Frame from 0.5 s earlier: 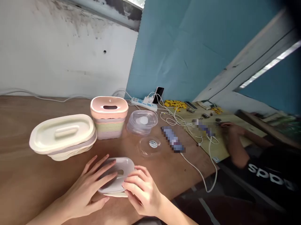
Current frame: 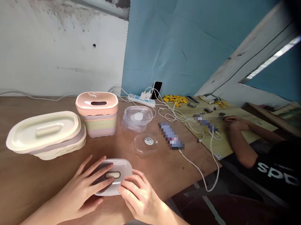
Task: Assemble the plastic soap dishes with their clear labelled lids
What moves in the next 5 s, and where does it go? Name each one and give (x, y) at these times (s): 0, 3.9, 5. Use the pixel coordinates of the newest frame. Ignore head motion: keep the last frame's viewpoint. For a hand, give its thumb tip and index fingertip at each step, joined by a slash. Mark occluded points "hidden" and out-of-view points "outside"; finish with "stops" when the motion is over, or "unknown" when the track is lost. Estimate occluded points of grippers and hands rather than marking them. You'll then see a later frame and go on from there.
purple slotted soap tray: (113, 176) (106, 177) (106, 177)
cream soap dish base: (112, 177) (106, 179) (106, 179)
left hand: (98, 187)/(115, 178) outside outside
right hand: (129, 192)/(120, 190) outside outside

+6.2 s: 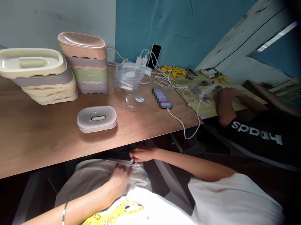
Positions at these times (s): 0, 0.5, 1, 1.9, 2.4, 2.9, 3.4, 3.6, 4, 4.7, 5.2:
white tissue: (132, 163) (132, 164) (140, 168) (105, 163) (120, 146) (128, 90) (132, 103) (131, 102) (131, 98) (129, 103) (157, 82)
left hand: (127, 185)/(131, 168) (127, 187)/(130, 168) (124, 184)/(130, 171) (109, 155)/(115, 160) (100, 169)/(109, 163) (119, 97)/(122, 97) (131, 106)/(132, 97) (129, 106)/(130, 97) (128, 99)/(127, 94) (125, 94)/(123, 93) (141, 106)/(137, 98)
right hand: (135, 159)/(133, 159) (136, 163)/(134, 163) (152, 167)/(153, 166) (112, 142)/(111, 142) (88, 185)/(79, 185) (144, 96)/(139, 86) (133, 107)/(134, 98) (130, 106)/(134, 98) (132, 100)/(128, 92) (131, 108)/(126, 108) (151, 76)/(154, 76)

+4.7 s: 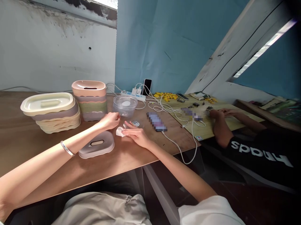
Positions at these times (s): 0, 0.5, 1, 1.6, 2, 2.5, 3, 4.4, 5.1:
clear labelled lid: (133, 126) (134, 125) (107, 128) (95, 139) (98, 139) stops
white tissue: (120, 131) (147, 110) (140, 114) (140, 114) (140, 114) (140, 114) (140, 108) (140, 107) (143, 107)
left hand: (121, 120)/(119, 119) (136, 130)/(132, 123) (104, 140)/(104, 118) (92, 152)/(95, 134) (93, 152)/(98, 133) (93, 153)/(98, 135) (93, 153)/(97, 136) (93, 152)/(97, 136) (91, 156)/(97, 135)
right hand: (126, 132)/(121, 133) (144, 103)/(146, 103) (135, 112)/(136, 105) (108, 146)/(105, 132) (110, 148)/(109, 135) (109, 151)/(108, 138) (140, 112)/(140, 108) (139, 100)/(141, 99) unknown

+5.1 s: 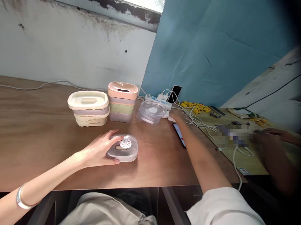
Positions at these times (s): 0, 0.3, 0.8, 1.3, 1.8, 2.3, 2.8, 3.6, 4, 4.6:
purple slotted soap tray: (122, 150) (122, 150) (118, 152) (132, 159) (164, 149) stops
clear labelled lid: (123, 146) (123, 146) (118, 148) (132, 155) (165, 145) stops
cream soap dish base: (88, 100) (88, 100) (88, 100) (88, 100) (88, 99) (101, 123) (120, 154) stops
purple slotted soap tray: (91, 111) (91, 111) (91, 111) (91, 111) (91, 111) (91, 111) (91, 111) (95, 98) (133, 150) (124, 156)
cream soap dish base: hidden hidden hidden hidden hidden hidden (97, 119) (97, 119) (96, 131) (89, 138)
left hand: (115, 160)/(123, 139) (116, 160)/(124, 138) (112, 165)/(117, 137) (87, 107)/(81, 89) (85, 106)/(79, 84) (95, 135)/(85, 107) (115, 147)/(117, 128) (91, 105)/(90, 104) (125, 152)/(126, 151) (120, 163)/(120, 161)

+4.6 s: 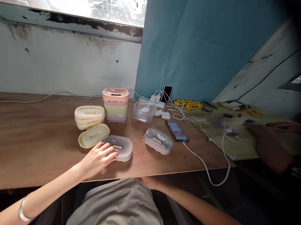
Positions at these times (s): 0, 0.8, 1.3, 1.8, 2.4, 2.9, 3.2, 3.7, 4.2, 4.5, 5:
clear labelled lid: (145, 109) (142, 111) (127, 122) (115, 149) (118, 144) stops
left hand: (117, 156)/(117, 155) (105, 165)/(112, 166) (104, 163)/(103, 146) (111, 156)/(106, 138) (114, 143)/(109, 131) (113, 141)/(108, 132) (109, 138)/(106, 127) (87, 144)/(88, 138) (83, 143)/(83, 143) (86, 145)/(87, 142) (89, 150)/(93, 148)

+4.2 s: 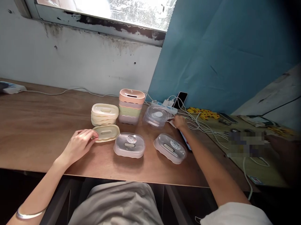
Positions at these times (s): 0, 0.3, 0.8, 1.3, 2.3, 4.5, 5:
purple slotted soap tray: (129, 147) (129, 147) (130, 147) (180, 146) (178, 99) hidden hidden
clear labelled lid: (130, 143) (130, 143) (128, 143) (178, 142) (175, 105) hidden hidden
left hand: (97, 138)/(97, 139) (101, 141)/(101, 138) (103, 146)/(106, 145) (107, 148)/(110, 146) (149, 95)/(159, 93) (134, 161)/(145, 165) (132, 163)/(141, 164)

